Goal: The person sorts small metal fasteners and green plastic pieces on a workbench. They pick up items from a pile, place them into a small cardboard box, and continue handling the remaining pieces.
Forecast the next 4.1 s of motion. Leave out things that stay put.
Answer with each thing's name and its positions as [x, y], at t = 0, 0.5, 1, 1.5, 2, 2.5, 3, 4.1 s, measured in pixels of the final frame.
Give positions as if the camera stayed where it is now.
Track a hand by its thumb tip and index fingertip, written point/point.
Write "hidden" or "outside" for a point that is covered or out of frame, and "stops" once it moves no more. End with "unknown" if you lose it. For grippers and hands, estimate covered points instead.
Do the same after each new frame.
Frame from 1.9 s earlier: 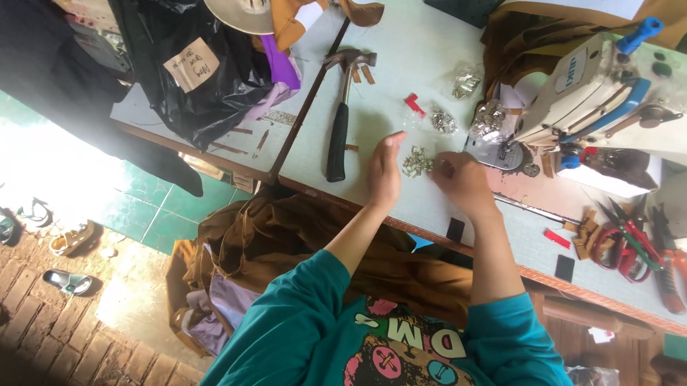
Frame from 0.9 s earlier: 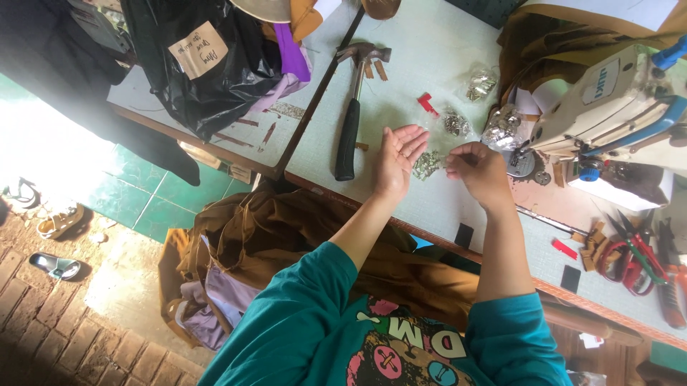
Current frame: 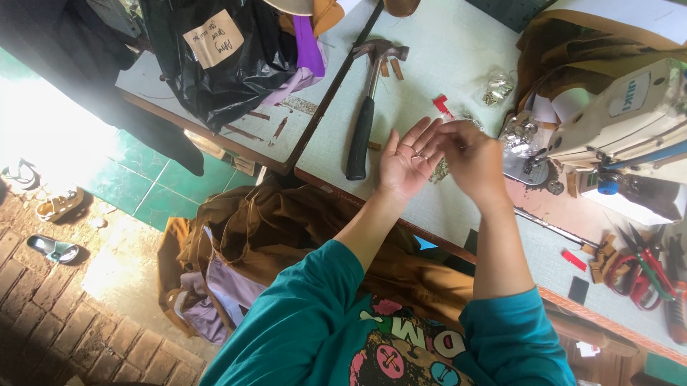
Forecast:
left hand: [392, 128]/[426, 118] [423, 139]/[432, 121] [397, 125]/[433, 118] [396, 124]/[433, 118] [395, 123]/[435, 117] [397, 122]/[436, 117] [427, 128]/[446, 125] [431, 117]/[436, 115]
right hand: [440, 139]/[436, 131] [461, 166]/[454, 155] [465, 161]/[460, 159] [442, 147]/[439, 137] [465, 164]/[458, 160] [452, 150]/[450, 145] [484, 148]/[497, 138] [486, 145]/[500, 138]

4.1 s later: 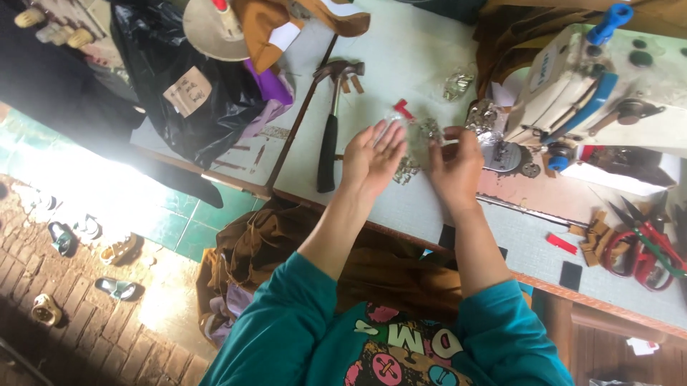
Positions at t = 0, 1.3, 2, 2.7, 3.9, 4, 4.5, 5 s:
small clear plastic bag of metal fasteners: [430, 131] [414, 131] stops
left hand: [371, 125]/[384, 122] [348, 138]/[377, 129] [346, 139]/[376, 129] [346, 140]/[376, 128] [341, 139]/[376, 127] stops
right hand: [432, 141]/[443, 133] [418, 163]/[413, 158] [421, 167]/[415, 164] [399, 147]/[395, 140] [431, 154]/[427, 150] [438, 165]/[432, 160] [425, 167]/[421, 165] [372, 166]/[367, 161]

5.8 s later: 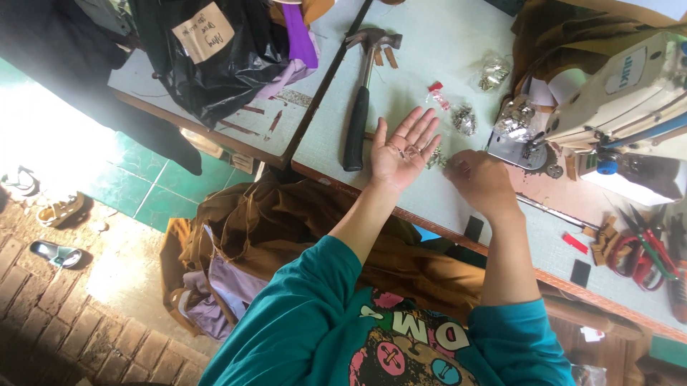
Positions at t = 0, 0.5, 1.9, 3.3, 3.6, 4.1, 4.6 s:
left hand: [378, 116]/[418, 108] [378, 116]/[419, 107] [432, 102]/[449, 116] [377, 114]/[412, 107] stops
right hand: [449, 171]/[452, 162] [454, 149]/[449, 146] [476, 130]/[477, 132] [464, 168]/[461, 167] [470, 163]/[467, 165] [449, 145]/[445, 140] [446, 155]/[443, 152]

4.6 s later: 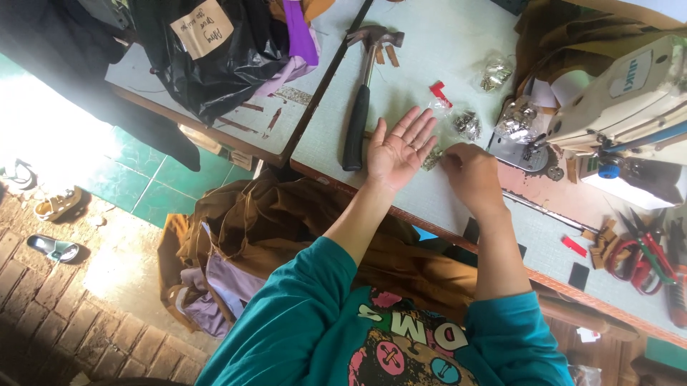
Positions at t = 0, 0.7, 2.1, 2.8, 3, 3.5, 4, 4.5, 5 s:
left hand: [379, 117]/[416, 108] [379, 116]/[416, 108] [373, 116]/[415, 106] [371, 115]/[415, 106] [372, 116]/[414, 106] [372, 115]/[415, 106] [370, 115]/[413, 106] [375, 115]/[417, 108] [423, 113]/[450, 120]
right hand: [449, 157]/[446, 154] [430, 143]/[429, 135] [460, 143]/[459, 136] [460, 164]/[452, 158] [455, 164]/[446, 161] [460, 160]/[457, 159] [422, 138]/[418, 134] [485, 129]/[487, 123] [476, 139]/[480, 143]

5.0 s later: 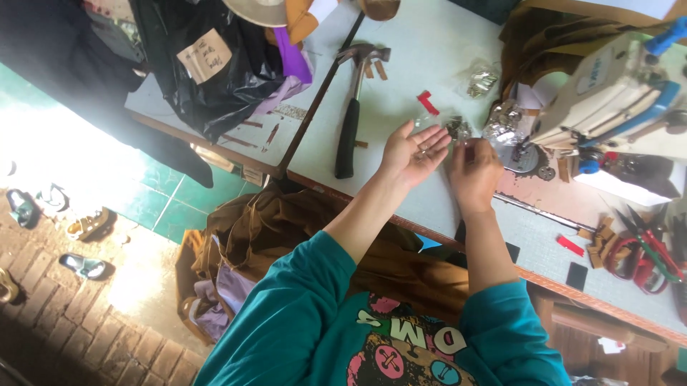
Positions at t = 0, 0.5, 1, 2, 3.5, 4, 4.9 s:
left hand: [409, 122]/[437, 127] [445, 92]/[446, 116] [402, 112]/[432, 110] [366, 121]/[401, 113] [364, 122]/[397, 112] stops
right hand: [461, 144]/[465, 147] [465, 147]/[468, 151] [464, 152]/[468, 148] [438, 158]/[436, 157] [439, 172]/[434, 162] [438, 168]/[437, 164] [423, 160]/[421, 162]

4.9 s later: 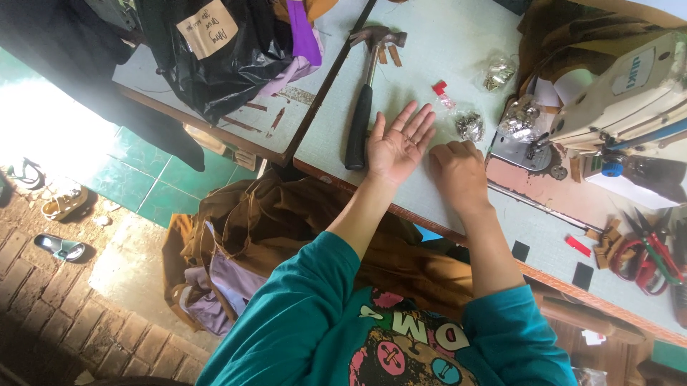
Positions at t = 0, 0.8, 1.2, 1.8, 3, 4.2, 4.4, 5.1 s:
left hand: [377, 110]/[414, 102] [377, 109]/[416, 101] [379, 110]/[416, 101] [376, 111]/[415, 102] [409, 117]/[440, 114] [410, 120]/[428, 115] [407, 115]/[430, 110] [395, 111]/[427, 109]
right hand: [439, 156]/[437, 157] [414, 128]/[414, 126] [430, 131]/[424, 122] [477, 166]/[472, 162] [463, 138]/[480, 142] [510, 148]/[508, 143] [482, 161]/[477, 157] [454, 142]/[449, 142]

